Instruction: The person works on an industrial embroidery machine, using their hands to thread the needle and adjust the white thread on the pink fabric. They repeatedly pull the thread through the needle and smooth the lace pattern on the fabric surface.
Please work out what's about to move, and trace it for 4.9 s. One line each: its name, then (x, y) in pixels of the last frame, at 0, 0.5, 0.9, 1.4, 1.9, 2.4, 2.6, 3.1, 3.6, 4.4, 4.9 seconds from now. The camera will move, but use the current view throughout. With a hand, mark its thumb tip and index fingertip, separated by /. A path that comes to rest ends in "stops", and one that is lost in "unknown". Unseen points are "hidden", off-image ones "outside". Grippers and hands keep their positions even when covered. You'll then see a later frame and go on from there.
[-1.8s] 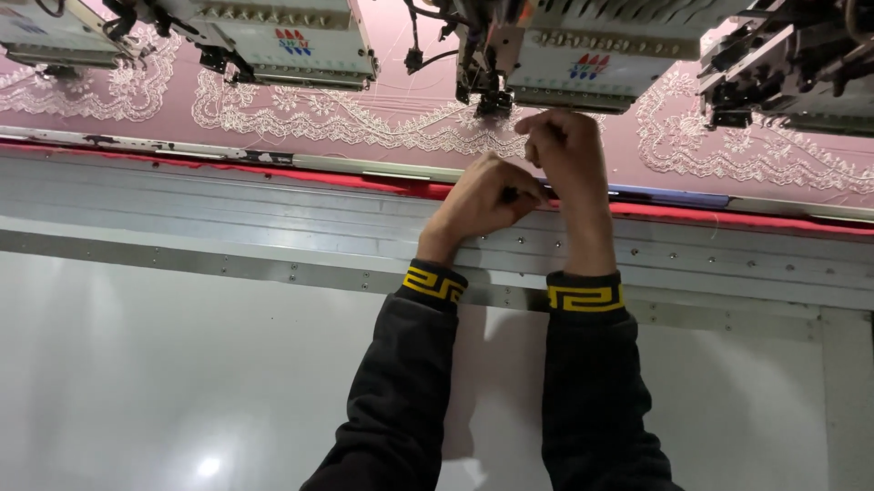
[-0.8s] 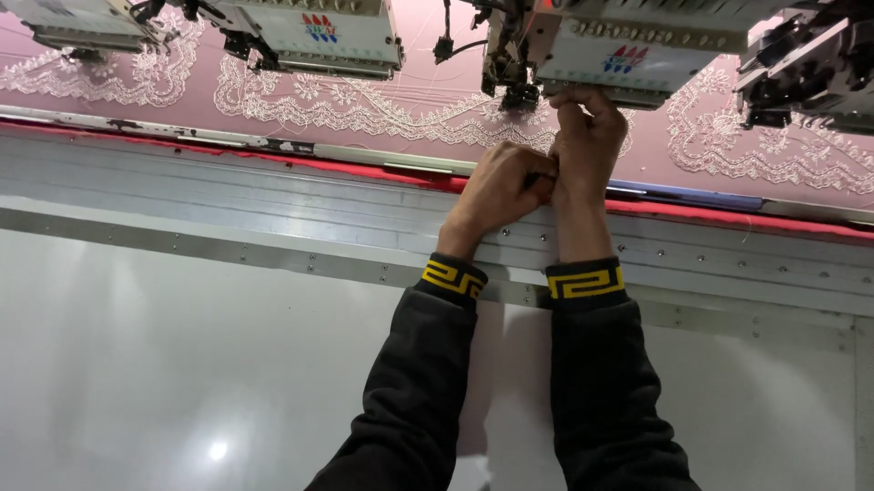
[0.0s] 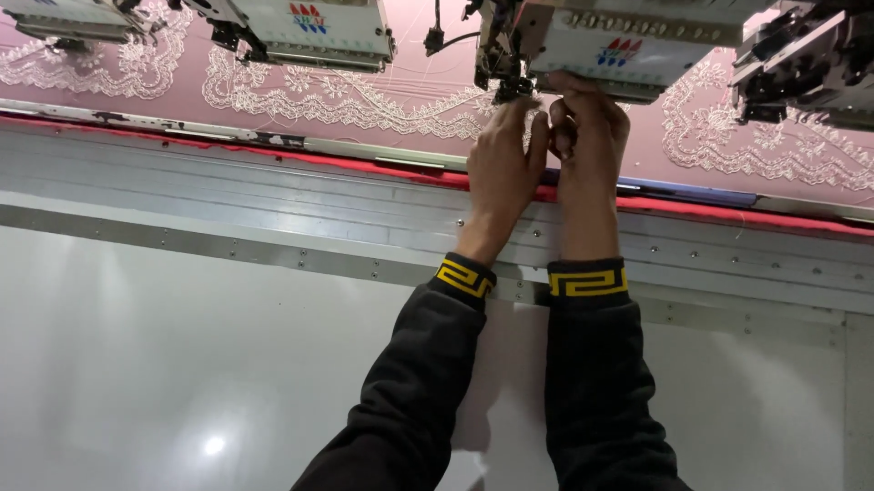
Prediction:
white embroidery thread: (534, 93) (536, 104) (533, 108) (425, 104) (361, 70) (347, 75) (346, 83) (342, 73) (331, 84) (296, 71) (268, 66)
left hand: (538, 116)/(541, 106) (550, 137)/(533, 159) (526, 146)/(517, 157) (412, 142)/(408, 139) (337, 116)/(342, 111) (330, 115)/(331, 111) (328, 114)/(327, 110) (316, 108)/(319, 104) (300, 99)/(296, 75) (285, 88)/(282, 67) (277, 89)/(279, 83)
right hand: (566, 94)/(549, 82) (567, 107)/(548, 92) (577, 83)/(558, 73) (429, 107)/(425, 88) (384, 63)/(380, 53) (359, 89)/(366, 70) (366, 99)/(369, 85) (355, 82)/(367, 70) (346, 98)/(361, 104) (309, 86)/(326, 114) (278, 81)/(298, 114)

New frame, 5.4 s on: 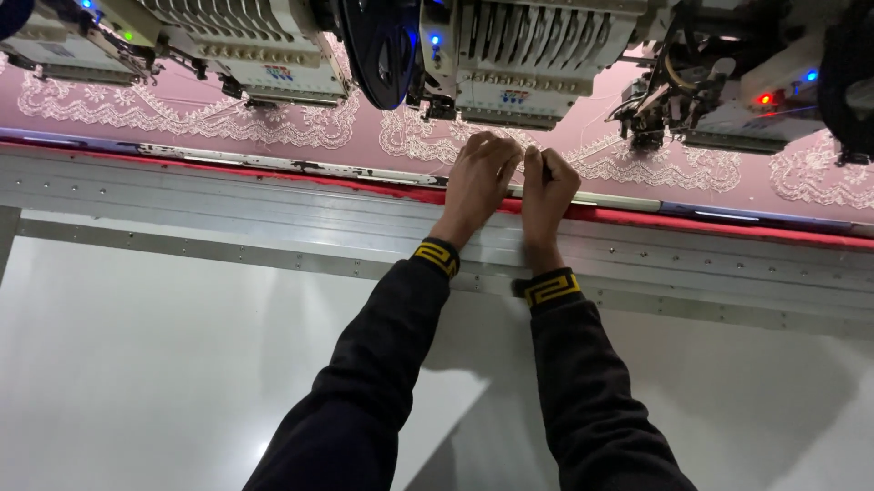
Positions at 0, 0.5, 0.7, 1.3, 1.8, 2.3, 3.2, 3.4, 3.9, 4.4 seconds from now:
white embroidery thread: (523, 149) (521, 147) (520, 146) (514, 143) (499, 150) (546, 162) (568, 221) (530, 227) (592, 263) (609, 238)
left hand: (521, 158)/(522, 160) (512, 161)/(507, 164) (513, 169)/(513, 167) (506, 150)/(504, 157) (489, 148)/(493, 153) (502, 151)/(515, 162) (471, 195)/(470, 205) (504, 241)/(491, 239) (586, 309)/(543, 330) (599, 262)/(570, 287)
right hand: (533, 150)/(528, 179) (531, 149)/(526, 177) (531, 148)/(526, 177) (517, 143)/(515, 164) (504, 152)/(507, 161) (575, 164)/(568, 179) (501, 212)/(506, 236) (554, 216)/(561, 238) (616, 216)/(619, 193) (646, 177)/(637, 166)

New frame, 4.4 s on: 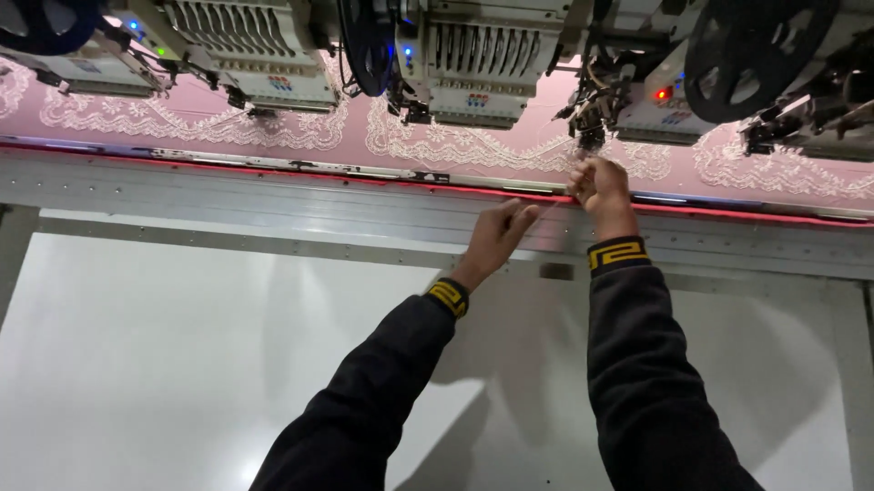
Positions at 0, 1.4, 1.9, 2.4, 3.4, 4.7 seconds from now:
white embroidery thread: (553, 203) (588, 156) hidden hidden hidden hidden
left hand: (535, 207)/(518, 233) (520, 219)/(529, 221) (445, 209)/(460, 194) (423, 249)/(426, 216) (491, 274)/(471, 224) (465, 205)/(469, 179)
right hand: (585, 160)/(577, 152) (587, 163)/(583, 152) (496, 207)/(488, 186) (467, 252)/(477, 209) (495, 275)/(511, 231) (498, 162)/(491, 165)

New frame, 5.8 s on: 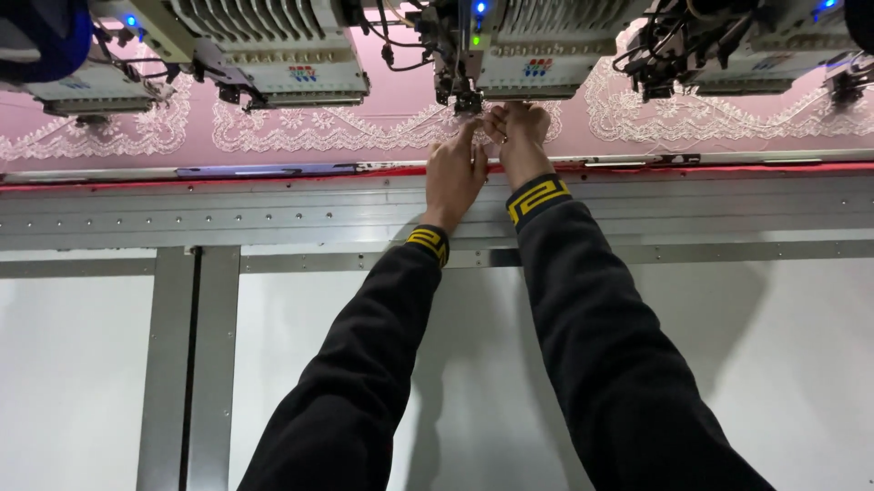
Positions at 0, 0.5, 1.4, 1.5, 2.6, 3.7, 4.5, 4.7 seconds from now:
white embroidery thread: (485, 116) (493, 121) (476, 103) (474, 102) (486, 98) (496, 107) stops
left hand: (482, 148)/(485, 121) (480, 144)/(485, 125) (468, 137)/(483, 120) (470, 133)/(480, 117) stops
right hand: (509, 99)/(503, 106) (516, 116)/(512, 116) (496, 91)/(491, 96) (497, 89)/(490, 96) (501, 89)/(497, 87) (515, 107)/(506, 114) (509, 105)/(504, 109) (510, 102)/(502, 105)

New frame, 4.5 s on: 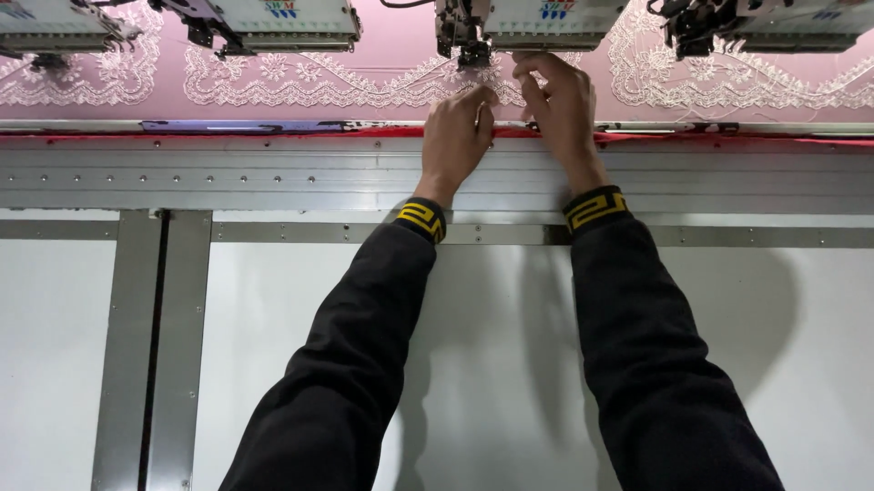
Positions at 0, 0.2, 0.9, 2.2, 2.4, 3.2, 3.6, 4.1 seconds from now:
white embroidery thread: (503, 71) (503, 71) (502, 102) (506, 74) (509, 66) (502, 79) (517, 85) (514, 85)
left hand: (484, 104)/(496, 104) (482, 103)/(495, 104) (481, 101)/(495, 102) (527, 187)/(528, 197) (529, 183)/(532, 193) (489, 116)/(503, 119) (523, 101)/(516, 134) (520, 94)/(505, 134)
right hand: (523, 73)/(516, 77) (523, 70)/(515, 73) (522, 106)/(514, 107) (531, 74)/(516, 81) (539, 61)/(524, 62) (539, 57)/(526, 56) (541, 60)/(527, 66) (540, 63)/(532, 66)

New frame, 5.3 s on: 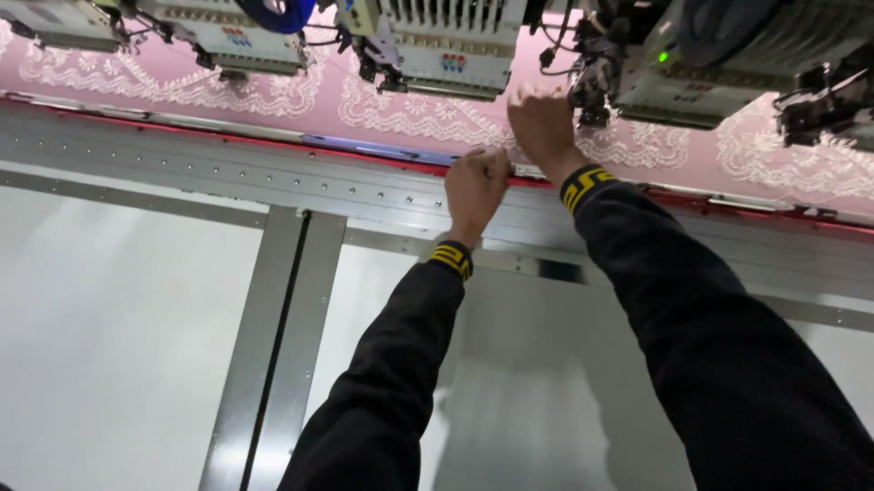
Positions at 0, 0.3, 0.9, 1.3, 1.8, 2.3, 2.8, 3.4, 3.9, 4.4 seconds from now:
white embroidery thread: (511, 130) (514, 137) (513, 142) (542, 137) (524, 146) (527, 136) (521, 136) (519, 135) (519, 135) (500, 140)
left hand: (508, 151)/(495, 185) (510, 153)/(497, 184) (513, 152)/(501, 182) (509, 151)/(499, 182) (504, 151)/(495, 184) (507, 150)/(495, 181) (507, 150)/(496, 182) (507, 150)/(497, 181) (506, 149)/(495, 180) (514, 146)/(500, 127)
right hand: (520, 116)/(521, 122) (516, 125)/(520, 117) (507, 123)/(516, 130) (559, 130)/(563, 135) (529, 140)/(558, 144) (544, 136)/(545, 133) (529, 125)/(533, 122) (535, 139)/(537, 134) (530, 115)/(527, 120) (505, 126)/(500, 121)

